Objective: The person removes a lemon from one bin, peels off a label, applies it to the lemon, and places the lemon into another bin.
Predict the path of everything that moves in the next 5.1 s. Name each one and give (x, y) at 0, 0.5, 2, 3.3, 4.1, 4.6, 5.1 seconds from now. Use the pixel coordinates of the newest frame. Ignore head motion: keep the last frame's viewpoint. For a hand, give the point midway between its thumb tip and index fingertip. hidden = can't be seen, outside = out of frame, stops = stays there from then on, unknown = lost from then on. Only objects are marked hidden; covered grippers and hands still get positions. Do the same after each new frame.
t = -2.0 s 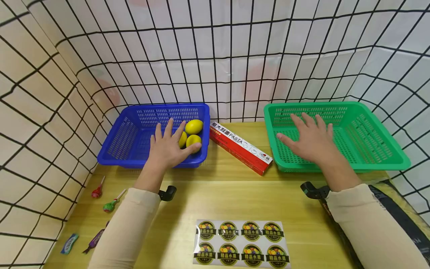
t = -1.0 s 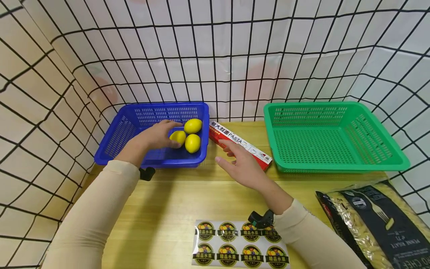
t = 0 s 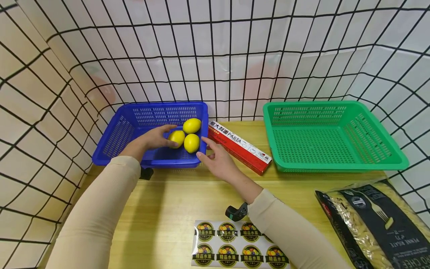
yellow lemon: (176, 138) (177, 138) (174, 134) (210, 172) (236, 175) stops
white sheet of round labels: (239, 244) (239, 244) (239, 244) (239, 244) (239, 244) (235, 244) (229, 240)
left hand: (181, 135) (183, 137) (180, 134) (218, 173) (242, 172) (241, 171) (235, 175)
right hand: (203, 145) (203, 145) (203, 146) (233, 188) (265, 209) (260, 213) (252, 208)

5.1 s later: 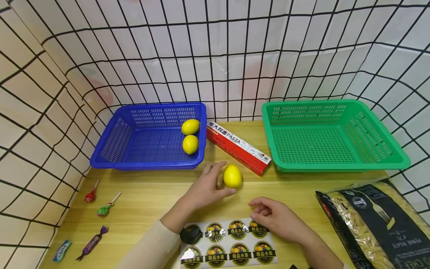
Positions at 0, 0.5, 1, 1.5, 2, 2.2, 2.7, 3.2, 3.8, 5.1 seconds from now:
round black and gold fruit label: (259, 228) (259, 228) (259, 228) (259, 228) (250, 214) (250, 214) (247, 206) (241, 197) (238, 194) (227, 183)
white sheet of round labels: (228, 242) (224, 239) (221, 231) (222, 229) stops
left hand: (234, 176) (236, 217) (239, 224) (240, 220) (240, 220) (240, 220) (240, 221) (241, 210) (238, 204) (228, 190)
right hand: (252, 209) (249, 204) (251, 205) (251, 211) (252, 210) (253, 210) (257, 203) (255, 204) (254, 199) (246, 184)

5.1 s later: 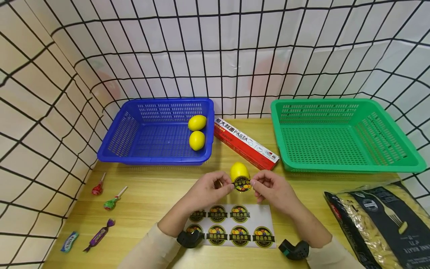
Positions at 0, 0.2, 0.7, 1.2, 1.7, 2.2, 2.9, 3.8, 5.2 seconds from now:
round black and gold fruit label: (242, 184) (243, 176) (240, 169) (240, 169) (239, 169) (239, 169) (239, 169) (240, 166) (249, 178)
left hand: (236, 188) (237, 179) (234, 172) (234, 172) (235, 172) (235, 172) (234, 173) (236, 164) (246, 173)
right hand: (254, 183) (255, 177) (251, 168) (251, 169) (250, 168) (250, 168) (249, 168) (249, 162) (252, 158)

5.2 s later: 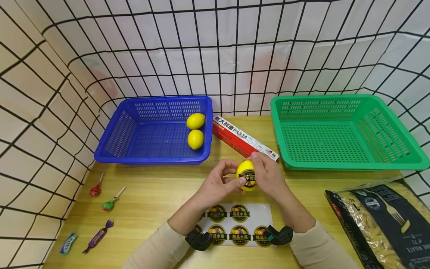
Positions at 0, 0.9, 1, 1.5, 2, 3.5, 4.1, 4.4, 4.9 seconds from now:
yellow lemon: (247, 176) (239, 177) (238, 177) (239, 177) (240, 174) (237, 175) (237, 175) (236, 176) (240, 172)
round black and gold fruit label: (249, 178) (241, 179) (241, 180) (240, 179) (240, 174) (238, 177) (237, 175) (236, 178) (241, 172)
left hand: (245, 173) (242, 173) (241, 172) (237, 172) (236, 167) (237, 170) (238, 167) stops
right hand: (251, 157) (248, 160) (248, 160) (247, 160) (238, 167) (237, 172) (243, 167) (245, 166) (260, 163)

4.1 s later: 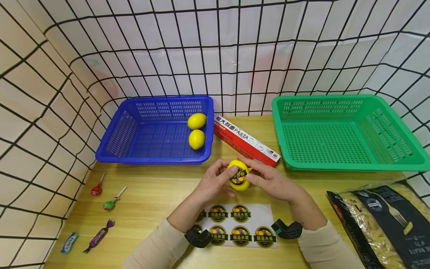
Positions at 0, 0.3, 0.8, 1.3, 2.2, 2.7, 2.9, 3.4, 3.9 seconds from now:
yellow lemon: (238, 175) (237, 176) (241, 172) (242, 170) (243, 170) (254, 167) (264, 160) (295, 143) (303, 139)
round black and gold fruit label: (238, 176) (236, 178) (242, 172) (244, 171) (246, 172) (259, 171) (270, 164) (303, 146) (311, 142)
left hand: (239, 167) (239, 167) (240, 166) (241, 167) (243, 169) (255, 167) (266, 161) (297, 143) (307, 138)
right hand: (244, 168) (246, 166) (261, 163) (297, 164) (344, 162) stops

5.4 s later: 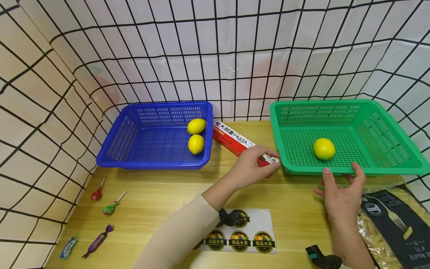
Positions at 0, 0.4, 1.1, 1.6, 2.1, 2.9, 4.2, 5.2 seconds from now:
yellow lemon: (196, 144) (196, 144) (196, 144) (196, 144) (196, 144) (196, 143) (196, 142) (189, 132)
left hand: (282, 161) (260, 170) (205, 153) (194, 136) (202, 135) (205, 140) (203, 141) (194, 129)
right hand: (342, 165) (336, 167) (262, 178) (233, 164) (212, 152) (209, 148) stops

